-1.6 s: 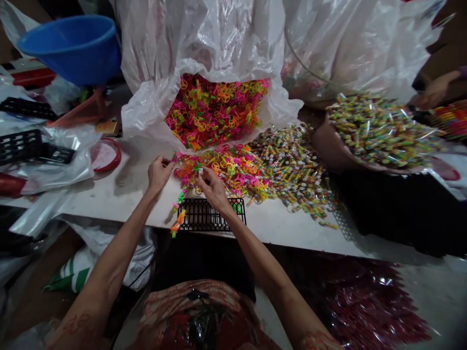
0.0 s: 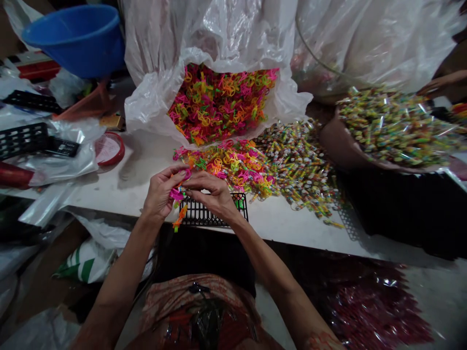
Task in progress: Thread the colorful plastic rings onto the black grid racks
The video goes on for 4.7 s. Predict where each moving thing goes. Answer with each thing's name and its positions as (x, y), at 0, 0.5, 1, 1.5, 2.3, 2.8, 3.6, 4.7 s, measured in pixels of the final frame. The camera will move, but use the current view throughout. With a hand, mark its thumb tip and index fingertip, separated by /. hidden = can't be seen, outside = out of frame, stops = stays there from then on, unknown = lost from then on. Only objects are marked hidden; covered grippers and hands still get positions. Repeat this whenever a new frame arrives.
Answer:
pink and orange ring piece: (178, 188) (177, 188) (180, 190) (178, 194) (186, 189) (189, 188) (186, 191) hidden
left hand: (189, 172)/(186, 168) (182, 169)/(183, 165) (180, 170)/(183, 167) (176, 174)/(181, 168) (190, 175)/(194, 170) (183, 187)/(184, 176) (185, 187)/(188, 182) (182, 196)/(188, 187)
right hand: (183, 191)/(178, 188) (187, 188)/(179, 184) (187, 191)/(178, 189) (185, 195)/(179, 190) (188, 190)/(187, 190) (197, 195)/(194, 192) (181, 198)/(184, 199) (198, 187)/(194, 185)

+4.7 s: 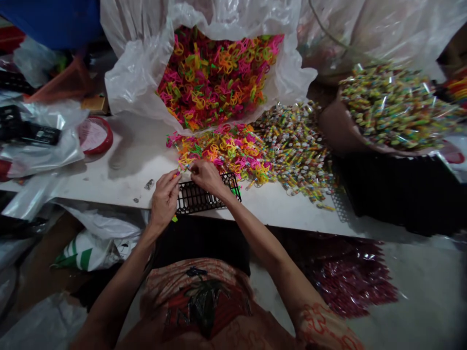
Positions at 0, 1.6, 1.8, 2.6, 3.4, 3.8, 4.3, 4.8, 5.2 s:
black grid rack: (207, 193) (208, 196) (206, 192) (200, 201) (198, 201) (197, 201) (200, 202) (201, 195) (201, 195)
pink ring piece: hidden hidden hidden hidden hidden (202, 172) (197, 170) (189, 180) (190, 182)
left hand: (178, 184)/(184, 174) (179, 187)/(184, 173) (178, 186)/(183, 173) (170, 192)/(176, 180) (167, 192)/(175, 180) (166, 193)/(174, 181) (169, 193)/(176, 181) (170, 186)/(174, 172) (166, 185)/(168, 170)
right hand: (194, 175)/(190, 173) (207, 160)/(203, 162) (192, 160)/(185, 162) (203, 166)/(198, 168) (194, 154)/(190, 155) (203, 176)/(204, 176) (201, 176)/(202, 180) (195, 192)/(194, 188) (185, 193)/(189, 192)

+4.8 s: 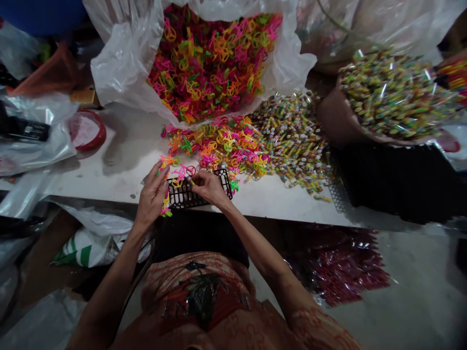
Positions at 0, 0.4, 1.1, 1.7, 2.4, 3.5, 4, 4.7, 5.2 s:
pink ring piece: (186, 174) (187, 176) (175, 177) (169, 176) (166, 176) hidden hidden hidden hidden
left hand: (167, 180)/(170, 166) (162, 180)/(165, 164) (166, 180)/(169, 164) (164, 179)/(168, 163) (124, 179)/(137, 162) (169, 183)/(174, 172) (168, 182)/(172, 171) (204, 158)/(205, 162) (217, 149)/(207, 149)
right hand: (193, 187)/(192, 183) (183, 187)/(187, 186) (176, 182)/(174, 182) (170, 182)/(170, 181) (211, 165)/(213, 166) (213, 159)/(214, 160) (204, 161)/(206, 163) (226, 176)/(228, 176) (228, 168)/(228, 167)

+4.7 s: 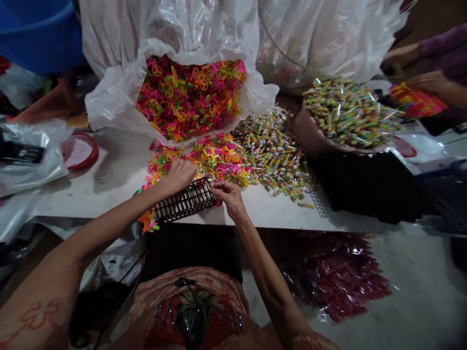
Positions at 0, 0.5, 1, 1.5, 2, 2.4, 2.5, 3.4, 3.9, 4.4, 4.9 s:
pink and yellow ring piece: hidden (195, 167) (181, 182) (179, 186) (178, 190) (176, 193) (175, 193) (170, 195) (170, 193) (171, 205) (166, 207)
left hand: (191, 172)/(193, 176) (199, 164)/(191, 164) (187, 170)/(181, 168) (185, 171)/(181, 165) (188, 174)/(183, 168) (184, 177)/(181, 172) (183, 178)/(179, 172) (170, 180)/(173, 176) (136, 187)/(142, 178) (156, 201)/(159, 186) (154, 197)/(158, 182)
right hand: (209, 188)/(213, 188) (209, 180)/(211, 179) (190, 185)/(187, 183) (188, 188)/(184, 187) (189, 188)/(185, 190) (188, 192)/(180, 193) (187, 193)/(180, 193) (172, 197)/(171, 196) (175, 199)/(174, 198) (165, 214)/(169, 216) (162, 212)/(166, 217)

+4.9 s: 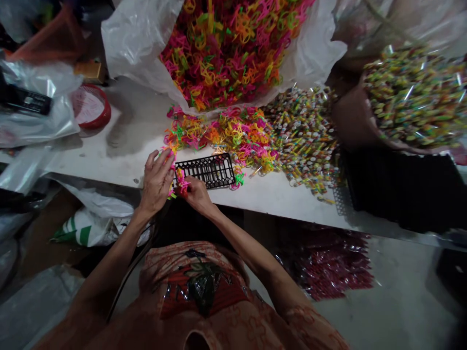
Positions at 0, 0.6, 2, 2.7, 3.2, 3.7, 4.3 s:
black grid rack: (203, 173) (205, 171) (208, 183) (214, 180) (217, 178) (210, 177) (204, 176)
pink and yellow ring piece: (182, 183) (184, 182) (167, 193) (172, 190) (175, 190) (173, 190) (171, 189)
yellow and green ring piece: hidden hidden hidden hidden (318, 167) (346, 163) (202, 164)
green ring piece with pink loop: (239, 180) (239, 180) (240, 183) (270, 194) stops
right hand: (177, 188)/(181, 192) (181, 188)/(181, 191) (244, 184)/(242, 180) (280, 171)/(274, 167) (316, 178)/(306, 174) (336, 173)/(330, 170) (209, 171)/(209, 151)

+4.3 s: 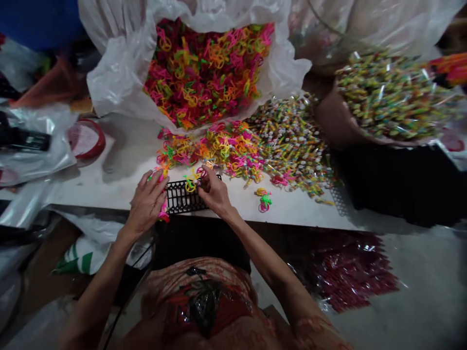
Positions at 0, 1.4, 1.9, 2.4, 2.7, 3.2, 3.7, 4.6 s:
black grid rack: (193, 193) (194, 194) (194, 194) (194, 195) (194, 195) (192, 195) (200, 192) (201, 189)
yellow and green ring piece: (193, 180) (181, 187) (177, 184) (170, 184) (169, 182) (176, 182) hidden hidden
pink, yellow and green ring piece: hidden hidden hidden hidden hidden hidden (233, 168) (190, 188)
left hand: (163, 192)/(170, 177) (164, 193)/(168, 174) (164, 193)/(170, 176) (168, 187)/(167, 188) (169, 187)/(167, 190) (167, 188)/(172, 171) (173, 188)/(180, 171) (174, 187)/(180, 174)
right hand: (200, 186)/(199, 167) (179, 190)/(189, 160) (178, 186)/(183, 156) unknown

